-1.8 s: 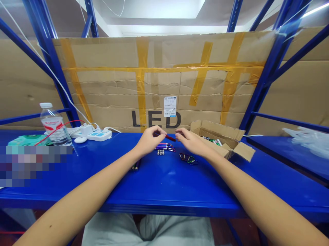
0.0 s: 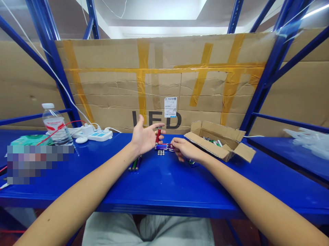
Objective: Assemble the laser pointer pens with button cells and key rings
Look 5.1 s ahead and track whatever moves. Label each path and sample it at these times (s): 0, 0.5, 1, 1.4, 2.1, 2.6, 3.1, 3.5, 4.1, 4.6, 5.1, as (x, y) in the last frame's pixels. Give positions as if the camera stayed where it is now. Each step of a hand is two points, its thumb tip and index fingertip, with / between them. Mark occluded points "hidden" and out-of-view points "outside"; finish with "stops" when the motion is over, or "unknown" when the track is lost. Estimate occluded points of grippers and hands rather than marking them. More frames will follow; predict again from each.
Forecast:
red laser pointer pen: (158, 135) (160, 138) (167, 139) (169, 140) (169, 140) (167, 136) (172, 140) stops
metal key ring with clasp: (171, 146) (171, 142) (172, 139) (173, 139) (172, 139) (174, 140) hidden hidden hidden hidden hidden
left hand: (141, 113)/(164, 125) (167, 134)/(164, 135) (173, 139)/(170, 142) (174, 140)/(172, 143) (171, 142)/(170, 136) (166, 138)/(166, 135) (158, 123)/(166, 128) (147, 118)/(161, 125) (148, 119)/(161, 126) stops

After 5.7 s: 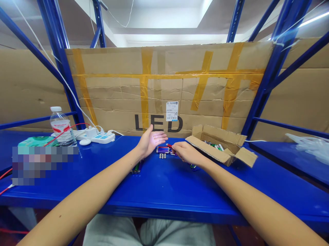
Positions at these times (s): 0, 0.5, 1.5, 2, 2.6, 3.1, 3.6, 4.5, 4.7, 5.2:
red laser pointer pen: (171, 146) (172, 145) (172, 146) (173, 145) (172, 142) (169, 142) (166, 140) (164, 146) stops
left hand: (152, 124)/(165, 132) (152, 124)/(165, 132) (152, 124)/(165, 132) (152, 125)/(165, 132) (157, 126)/(166, 134) (169, 144)/(171, 144) (163, 140)/(165, 141) (161, 145)/(162, 146) stops
right hand: (173, 146)/(174, 154) (174, 145)/(175, 152) (175, 146)/(176, 153) (176, 145)/(177, 152) (175, 142)/(179, 150) (171, 144)/(173, 147) (174, 140)/(171, 141) (172, 146)/(169, 147) stops

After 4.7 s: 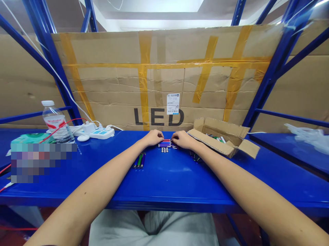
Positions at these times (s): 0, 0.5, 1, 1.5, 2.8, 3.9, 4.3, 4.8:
purple laser pointer pen: (143, 161) (143, 161) (143, 161) (143, 161) (178, 144) stops
left hand: (163, 139)/(164, 140) (164, 139)/(164, 140) (147, 145)/(149, 146) (143, 152)/(144, 154) (163, 145)/(163, 146) (162, 151)/(163, 152) (159, 149)/(162, 149) (157, 153)/(160, 154)
right hand: (173, 139)/(172, 142) (174, 138)/(173, 141) (175, 139)/(172, 143) (149, 165)/(142, 160) (181, 150)/(181, 148) (177, 150)/(178, 148) (179, 151)/(179, 147) (180, 153)/(178, 149)

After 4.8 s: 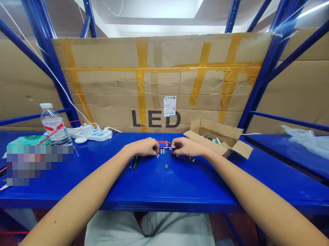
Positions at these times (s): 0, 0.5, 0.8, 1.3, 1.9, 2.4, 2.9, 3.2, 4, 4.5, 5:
silver button cell: (158, 154) (157, 152) (167, 145) (170, 146) hidden hidden hidden hidden hidden hidden hidden
silver button cell: hidden (159, 154) (159, 154) (159, 154) (159, 154) (160, 156) (161, 157) (165, 149) (162, 143) hidden hidden
silver button cell: (157, 156) (157, 156) (157, 156) (157, 156) (157, 156) (157, 156) (157, 156) (157, 156) (157, 156) (156, 156) (165, 144)
left hand: (154, 154)/(157, 155) (153, 153)/(156, 154) (166, 145)/(168, 145) (168, 147)/(173, 146) (160, 154)/(156, 155) (159, 157)/(157, 157) (161, 159)/(158, 158) (164, 151)/(162, 153) (160, 145)/(162, 147) (153, 157)/(156, 159) (161, 147)/(164, 147)
right hand: (176, 154)/(174, 151) (175, 154)/(174, 151) (173, 153)/(173, 150) (175, 150)/(173, 147) (177, 151)/(173, 150) (176, 149)/(173, 148) (176, 149)/(173, 148) (176, 149)/(173, 148) (174, 147)/(172, 146) (174, 149)/(171, 148) (173, 150)/(171, 149)

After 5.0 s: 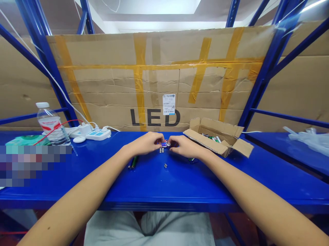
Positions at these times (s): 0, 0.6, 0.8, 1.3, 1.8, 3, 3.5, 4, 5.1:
silver pen end cap: (166, 165) (166, 165) (166, 165) (166, 165) (163, 137) (166, 138) (165, 139) hidden hidden
left hand: (160, 146)/(163, 146) (166, 142)/(170, 143) (167, 142)/(171, 144) (162, 164)/(166, 167) (162, 138)/(164, 137) (168, 138)/(166, 139) (166, 140)/(165, 140) stops
right hand: (172, 149)/(170, 148) (168, 151)/(168, 147) (168, 150)/(168, 146) (169, 147)/(169, 144) (170, 145)/(166, 144) (172, 139)/(169, 138) (170, 139)/(168, 141) stops

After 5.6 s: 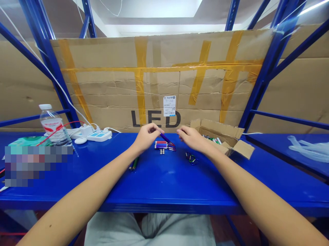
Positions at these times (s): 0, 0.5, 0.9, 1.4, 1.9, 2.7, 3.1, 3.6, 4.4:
purple laser pointer pen: (164, 137) (154, 134) (156, 134) (164, 140) (165, 141) (167, 144) (167, 141) (167, 137) (169, 139)
metal key ring with clasp: (188, 155) (186, 155) (176, 145) (171, 141) (170, 142) (170, 143) (171, 141) hidden hidden
left hand: (161, 132)/(161, 132) (156, 126)/(158, 126) (162, 129)/(163, 131) (169, 140)/(168, 143) (170, 142)/(169, 145) (167, 146)/(167, 144) (166, 143)/(165, 142) (164, 138)/(164, 135) (152, 119)/(163, 126)
right hand: (177, 133)/(177, 137) (186, 156)/(187, 155) (175, 144)/(176, 146) (170, 139)/(174, 141) (172, 142)/(174, 142) (172, 143)/(171, 145) (173, 139)/(173, 141) (174, 142)/(171, 143) (170, 140)/(172, 145)

